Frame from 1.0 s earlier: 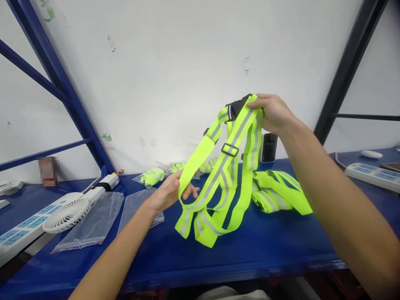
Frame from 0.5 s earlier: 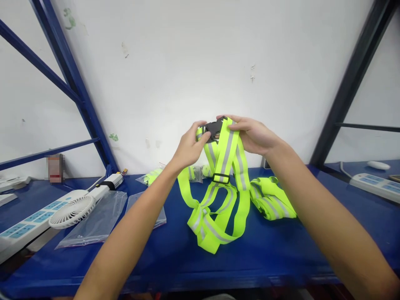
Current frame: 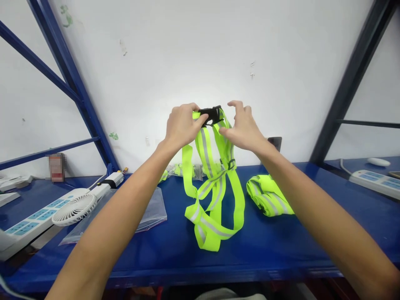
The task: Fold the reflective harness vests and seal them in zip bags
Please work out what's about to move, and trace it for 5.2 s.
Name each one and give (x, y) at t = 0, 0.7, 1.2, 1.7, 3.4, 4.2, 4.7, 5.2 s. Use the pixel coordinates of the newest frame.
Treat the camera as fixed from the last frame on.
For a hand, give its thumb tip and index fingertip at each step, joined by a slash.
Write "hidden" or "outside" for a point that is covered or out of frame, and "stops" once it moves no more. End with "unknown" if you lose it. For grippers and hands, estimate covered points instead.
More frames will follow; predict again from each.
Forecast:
neon yellow reflective harness vest: (214, 171) (210, 163) (201, 151) (217, 171) (218, 188) (212, 149) (213, 144) (219, 149)
left hand: (205, 115)/(201, 116) (196, 100)/(190, 106) unknown
right hand: (220, 130)/(226, 107) (238, 114)/(234, 107) (225, 121)/(224, 110) (242, 102)/(239, 104) (199, 164)/(205, 133) (249, 149)/(247, 149) (266, 132)/(260, 124) (264, 107)/(269, 117)

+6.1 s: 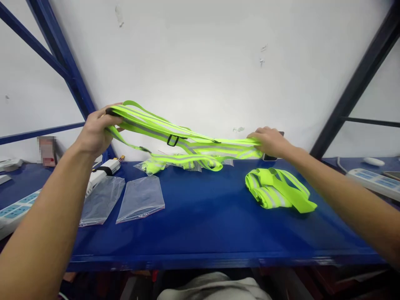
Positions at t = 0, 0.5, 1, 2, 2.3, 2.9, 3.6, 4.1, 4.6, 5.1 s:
neon yellow reflective harness vest: (184, 140) (193, 155) (215, 151) (208, 158) (206, 157) (205, 155) (203, 152) (207, 149) (209, 152) (208, 154)
left hand: (128, 116)/(132, 107) (204, 116)/(195, 84) (198, 103)/(191, 78) (203, 131)/(206, 120) (199, 127)/(203, 115) (190, 119)/(192, 111) (180, 108)/(187, 102) (192, 109)/(193, 111) (206, 118)/(202, 121) (215, 116)/(200, 114)
right hand: (255, 146)/(248, 140) (216, 118)/(209, 112) (220, 119)/(217, 110) (218, 122)/(220, 107) (218, 118)/(218, 122) (210, 127)/(210, 106) (213, 120)/(205, 112) (225, 112)/(215, 97) (222, 113)/(211, 99) (220, 115)/(211, 101)

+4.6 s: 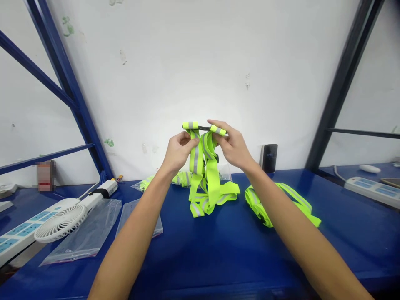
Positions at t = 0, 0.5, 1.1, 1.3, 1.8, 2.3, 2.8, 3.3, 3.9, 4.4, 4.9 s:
left hand: (200, 139)/(197, 141) (209, 137)/(195, 135) (211, 147)/(204, 147) (208, 143)/(202, 147) unknown
right hand: (215, 134)/(205, 122) (213, 135)/(204, 124) (210, 139)/(200, 130) (210, 136)/(201, 130) (215, 131)/(207, 126) (216, 131)/(208, 127) (212, 138)/(208, 131) (213, 139)/(208, 131) (207, 138)/(207, 132) (212, 145)/(204, 130) (215, 140)/(205, 132)

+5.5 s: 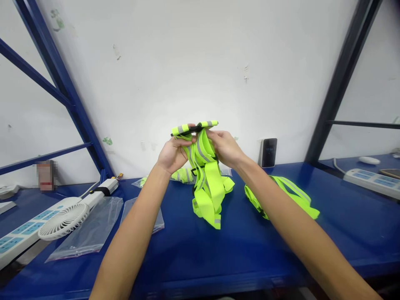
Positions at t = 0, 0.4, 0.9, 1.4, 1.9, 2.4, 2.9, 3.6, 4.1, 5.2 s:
neon yellow reflective harness vest: (206, 172) (204, 174) (205, 174) (203, 171) (204, 173) (201, 181) (201, 172) (202, 168) (200, 168) (229, 132)
left hand: (192, 142)/(194, 128) (191, 142)/(193, 129) (192, 143)/(187, 130) (194, 142)/(190, 130) (202, 146)/(200, 129) (193, 147)/(194, 136) (199, 145)/(196, 138) (197, 136)/(197, 135) (201, 139)/(196, 129) (192, 148)/(191, 140)
right hand: (203, 128)/(206, 143) (201, 132)/(198, 139) (200, 140)/(209, 136) (204, 142)/(208, 131) (209, 140)/(212, 127) (204, 142)/(204, 135) unknown

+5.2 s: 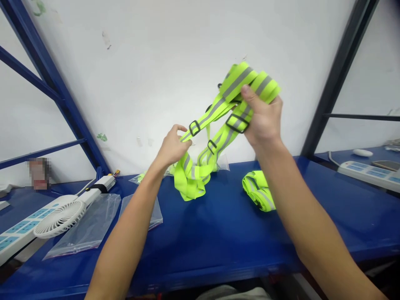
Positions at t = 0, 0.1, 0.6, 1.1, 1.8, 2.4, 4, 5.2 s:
neon yellow reflective harness vest: (225, 125) (226, 125) (244, 119) (245, 125) (223, 133) (225, 157) (226, 161) (236, 148)
left hand: (188, 143)/(187, 135) (189, 142)/(186, 141) (190, 151)/(190, 144) (188, 158)/(191, 140) (207, 181)/(211, 169) (235, 218)/(232, 214) (209, 183)/(211, 192) (205, 183)/(201, 192)
right hand: (239, 87)/(238, 82) (249, 83)/(250, 76) (279, 83)/(284, 79) (264, 91)/(266, 89) (224, 103)/(224, 104) (227, 120)/(230, 119) (219, 127)/(225, 127) (249, 110)/(251, 106)

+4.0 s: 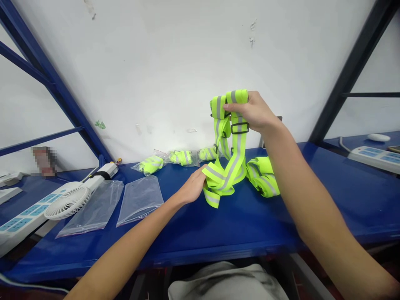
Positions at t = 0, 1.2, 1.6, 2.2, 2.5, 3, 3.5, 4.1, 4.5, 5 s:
neon yellow reflective harness vest: (228, 146) (239, 132) (228, 141) (224, 141) (217, 135) (223, 122) (242, 117) (259, 104) (249, 127) (236, 141)
left hand: (209, 169)/(212, 178) (206, 169)/(202, 178) (205, 159)/(207, 173) (196, 161)/(191, 157) (191, 162)/(186, 158) (199, 170)/(206, 168) (212, 176)/(212, 164) (186, 175)/(193, 170) (186, 163)/(181, 166) (168, 196)/(172, 198)
right hand: (221, 108)/(227, 108) (256, 88)/(259, 83) (240, 106)/(244, 106) (230, 111)/(234, 113) (220, 101)/(228, 104) (230, 86)/(237, 85) (256, 79)/(258, 71) (296, 62)/(307, 60) (291, 93)/(299, 87) (271, 98)/(274, 101)

